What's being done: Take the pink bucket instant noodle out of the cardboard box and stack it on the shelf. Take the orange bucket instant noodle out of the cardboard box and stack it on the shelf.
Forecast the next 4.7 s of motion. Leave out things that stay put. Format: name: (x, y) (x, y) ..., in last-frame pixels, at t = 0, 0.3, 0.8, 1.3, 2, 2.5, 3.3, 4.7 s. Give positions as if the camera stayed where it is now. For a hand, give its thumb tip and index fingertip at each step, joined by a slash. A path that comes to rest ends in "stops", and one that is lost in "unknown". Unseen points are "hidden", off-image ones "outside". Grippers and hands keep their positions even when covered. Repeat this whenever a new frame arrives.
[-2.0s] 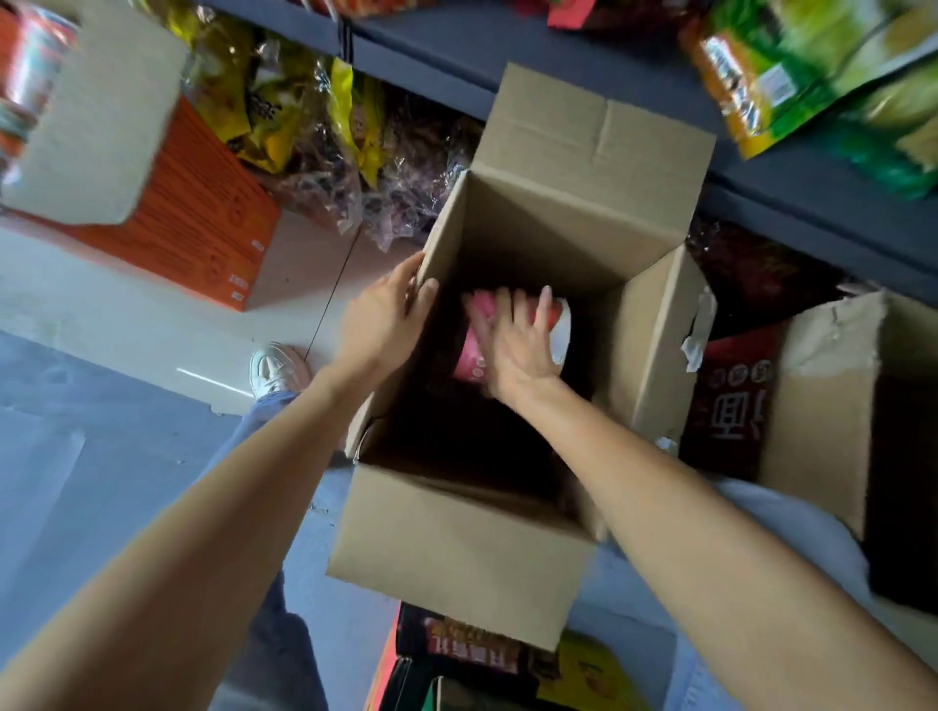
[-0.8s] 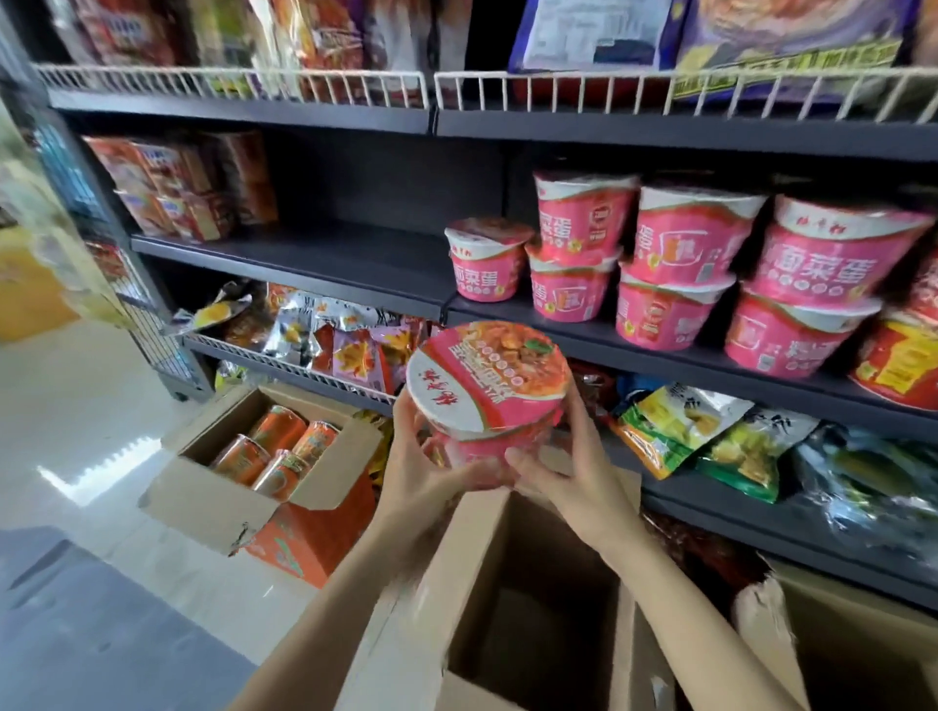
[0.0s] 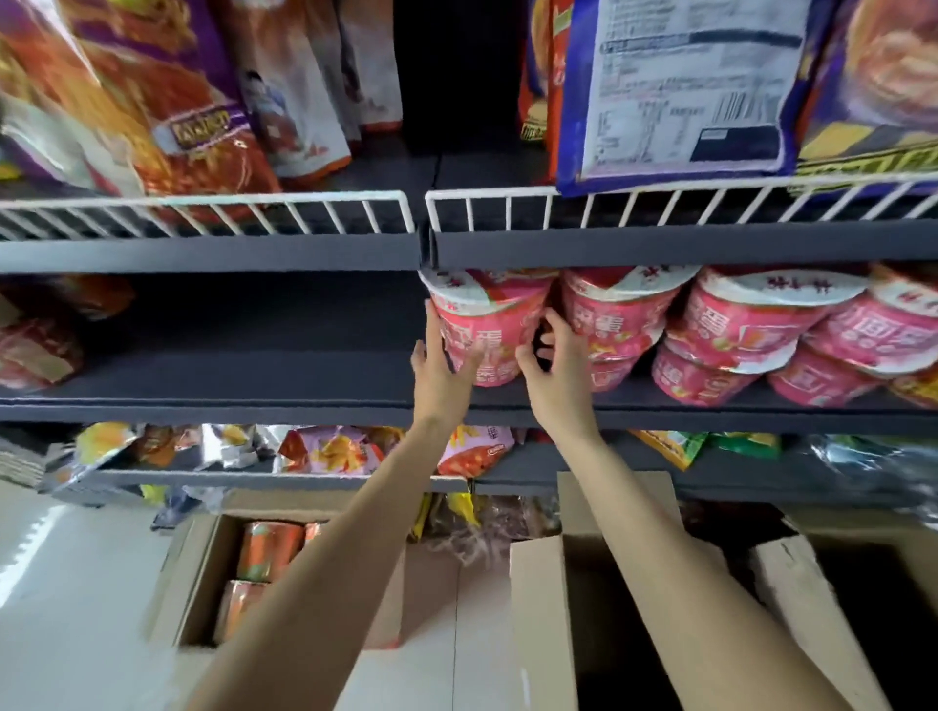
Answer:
pink instant noodle bucket: (488, 311) (487, 304) (473, 274) stops
orange instant noodle bucket: (314, 534) (314, 534) (314, 534) (314, 534) (314, 534) (314, 534) (323, 537) (97, 390)
orange instant noodle bucket: (305, 608) (305, 608) (305, 608) (305, 608) (305, 608) (305, 608) (296, 610) (58, 454)
left hand: (486, 340)/(431, 296) (478, 315)/(442, 289) (449, 359)/(457, 350) outside outside (222, 585)/(232, 560) (327, 557)/(315, 519) (120, 417)/(57, 347)
right hand: (517, 343)/(546, 303) (486, 363)/(533, 298) (504, 398)/(512, 360) outside outside (280, 605)/(323, 572) (283, 600)/(342, 553) (47, 441)/(154, 411)

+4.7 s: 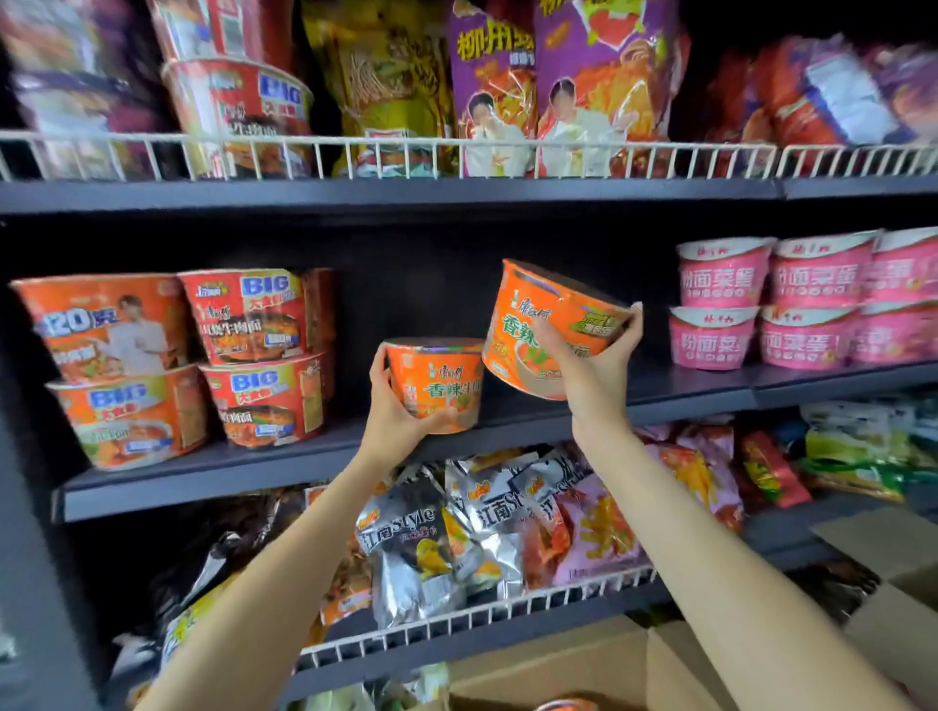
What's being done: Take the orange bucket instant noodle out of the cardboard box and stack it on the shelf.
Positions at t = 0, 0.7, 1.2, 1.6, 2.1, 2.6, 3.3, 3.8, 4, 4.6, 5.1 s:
orange instant noodle bucket: (435, 384) (433, 387) (419, 368) (410, 362) stops
orange instant noodle bucket: (554, 333) (430, 305) (417, 300) (408, 299) stops
orange instant noodle bucket: outside outside outside outside outside outside (617, 704) (663, 689) (660, 682) (651, 401) (603, 281)
orange instant noodle bucket: outside outside outside outside outside outside outside outside outside (522, 439) (524, 373)
left hand: (456, 416)/(389, 348) (442, 410)/(383, 353) (405, 409)/(396, 401) (399, 412)/(397, 409) (400, 429)/(410, 420) outside/(458, 693) outside outside outside (536, 479)/(471, 396) (539, 377)/(481, 334)
right hand: (535, 326)/(624, 301) (421, 320)/(473, 280) (419, 368)/(437, 330) (428, 359)/(436, 318) (491, 445)/(479, 434) outside/(561, 701) outside/(634, 627) outside/(693, 629) (644, 705)/(692, 622) (649, 420)/(711, 368) (586, 300)/(662, 248)

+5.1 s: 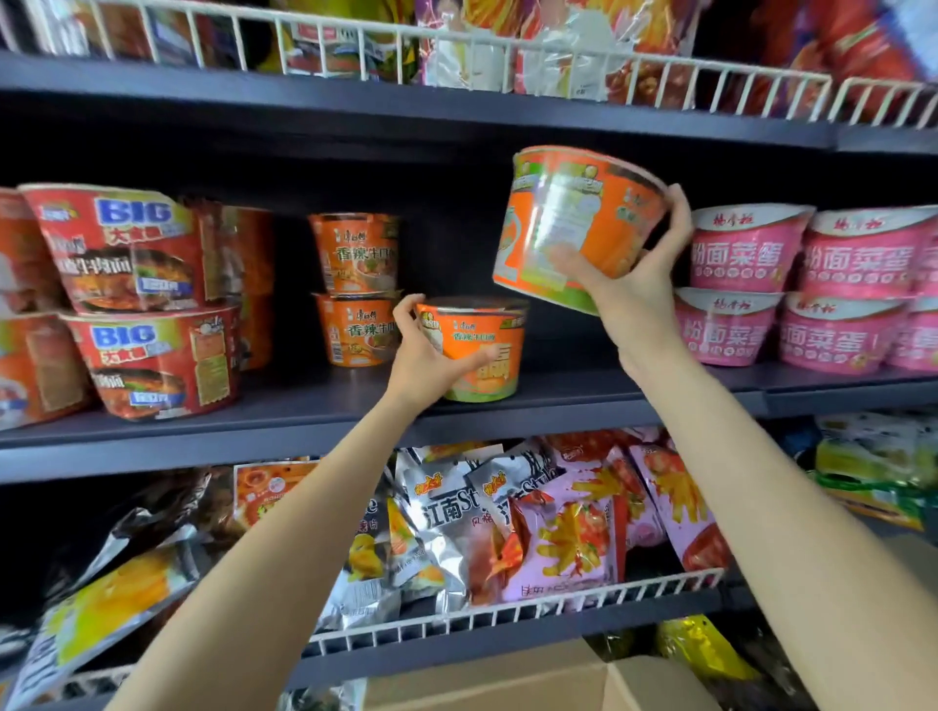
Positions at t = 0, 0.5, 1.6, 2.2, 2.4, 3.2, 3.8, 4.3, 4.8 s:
orange instant noodle bucket: (577, 230) (476, 254) (449, 258) stops
orange instant noodle bucket: (472, 349) (464, 345) (446, 325) stops
orange instant noodle bucket: hidden hidden outside outside outside outside outside (557, 360) (532, 325)
orange-sided cardboard box: (542, 685) (542, 685) (542, 685) (542, 685) outside outside outside stops
left hand: (496, 356)/(431, 298) (381, 356)/(360, 322) (410, 481)/(419, 475) outside outside outside outside (484, 429)/(467, 382) (466, 414)/(453, 393)
right hand: (556, 257)/(666, 194) (461, 340)/(501, 277) (515, 535)/(500, 515) outside outside outside outside/(527, 674) (527, 384)/(599, 336) (519, 331)/(520, 321)

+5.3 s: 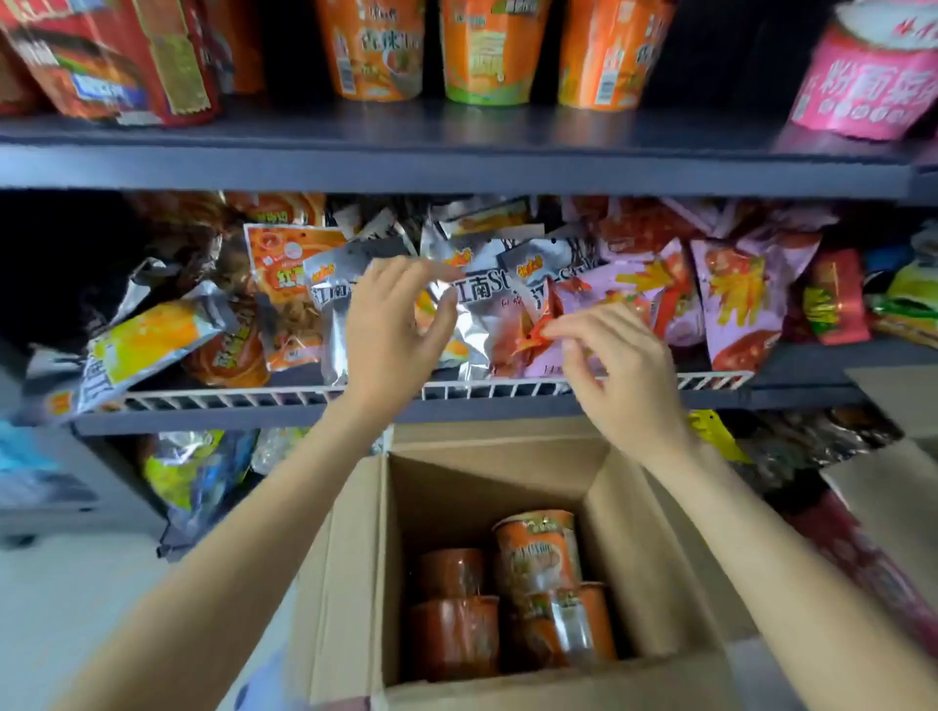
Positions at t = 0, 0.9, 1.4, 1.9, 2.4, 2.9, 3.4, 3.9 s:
orange instant noodle bucket: (536, 550) (537, 539) (608, 433) outside outside stops
orange-sided cardboard box: (513, 579) (535, 586) (515, 599) (515, 599) (515, 599) (515, 599) (515, 599) (556, 635)
left hand: (449, 282)/(452, 275) (389, 485)/(391, 430) (430, 369)/(426, 335) (549, 128)/(524, 105) (548, 128)/(532, 123) (515, 123)/(499, 133) (417, 514)/(376, 456) (403, 572)/(402, 486)
right hand: (572, 334)/(550, 333) (509, 542)/(582, 492) (602, 436)/(672, 352) outside outside (617, 161)/(601, 137) (449, 546)/(457, 506) (458, 581)/(470, 573)

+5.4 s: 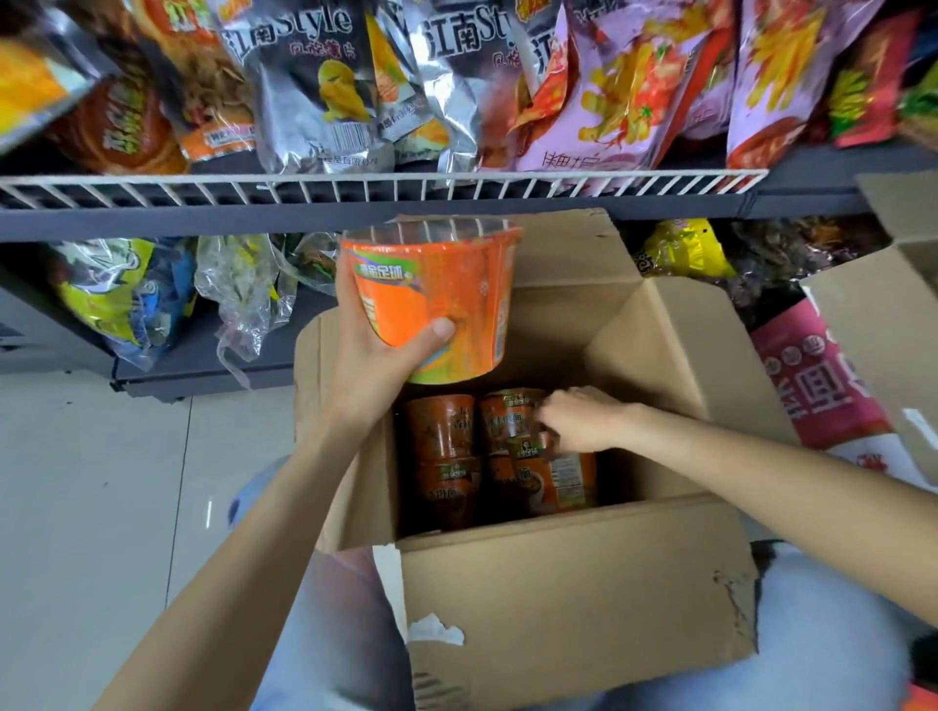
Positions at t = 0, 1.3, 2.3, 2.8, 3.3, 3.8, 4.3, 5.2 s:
orange instant noodle bucket: (434, 301) (447, 307) outside outside outside outside stops
orange instant noodle bucket: (554, 476) (537, 396) hidden hidden hidden hidden hidden hidden
orange-sided cardboard box: (535, 454) (535, 454) (535, 454) (535, 454) (535, 454) (535, 454) (557, 436) (575, 471)
left hand: (446, 323)/(377, 265) (466, 329)/(383, 246) unknown
right hand: (544, 444)/(545, 431) (531, 430)/(526, 343) unknown

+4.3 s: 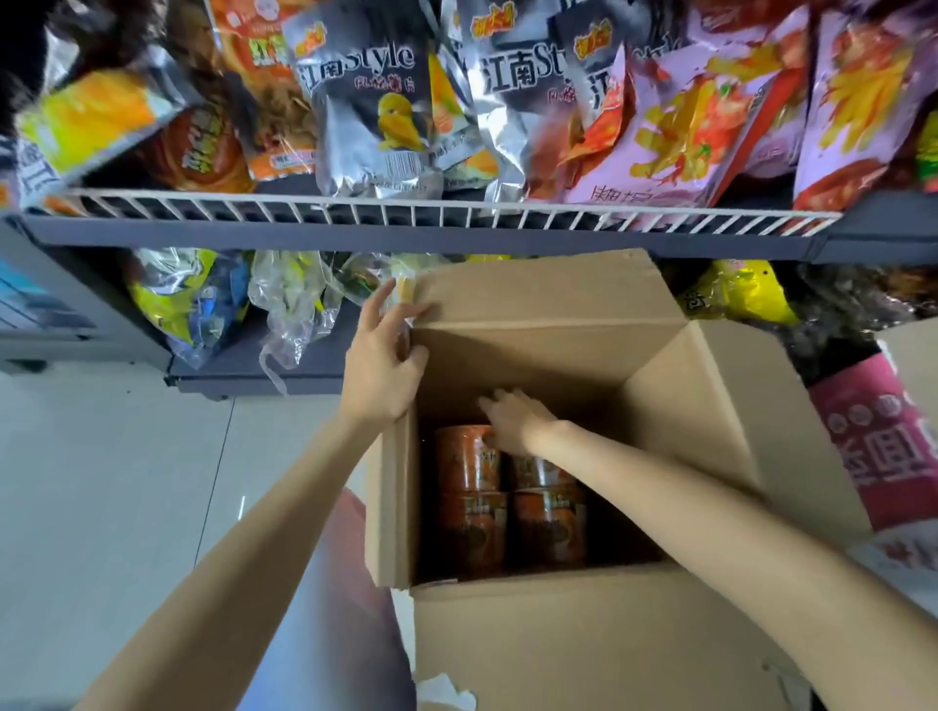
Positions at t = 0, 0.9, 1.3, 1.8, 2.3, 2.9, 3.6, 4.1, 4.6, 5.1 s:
orange instant noodle bucket: (467, 457) (465, 477) (485, 446) (567, 363) outside outside hidden hidden hidden hidden
orange instant noodle bucket: (472, 529) (472, 529) (472, 529) (472, 529) (472, 529) (472, 529) (439, 496) (443, 473) (443, 448) (471, 450)
orange-sided cardboard box: (586, 476) (599, 509) (585, 495) (517, 464) (576, 340) (576, 340) (553, 460) (556, 447) (556, 452) (555, 456)
left hand: (415, 349)/(430, 311) (425, 381)/(428, 387) (437, 334)/(439, 322) (428, 230)/(431, 225) outside (466, 151)/(477, 142) (362, 378)/(363, 306) (382, 379)/(386, 312) (379, 381)/(381, 313) (386, 375)/(384, 310)
right hand: (487, 435)/(479, 397) (437, 478)/(507, 445) (461, 436)/(528, 412) (555, 352)/(639, 272) outside (597, 178)/(572, 172) (477, 476)/(447, 475) (455, 467)/(420, 463) (438, 482)/(447, 411) (478, 491)/(454, 399)

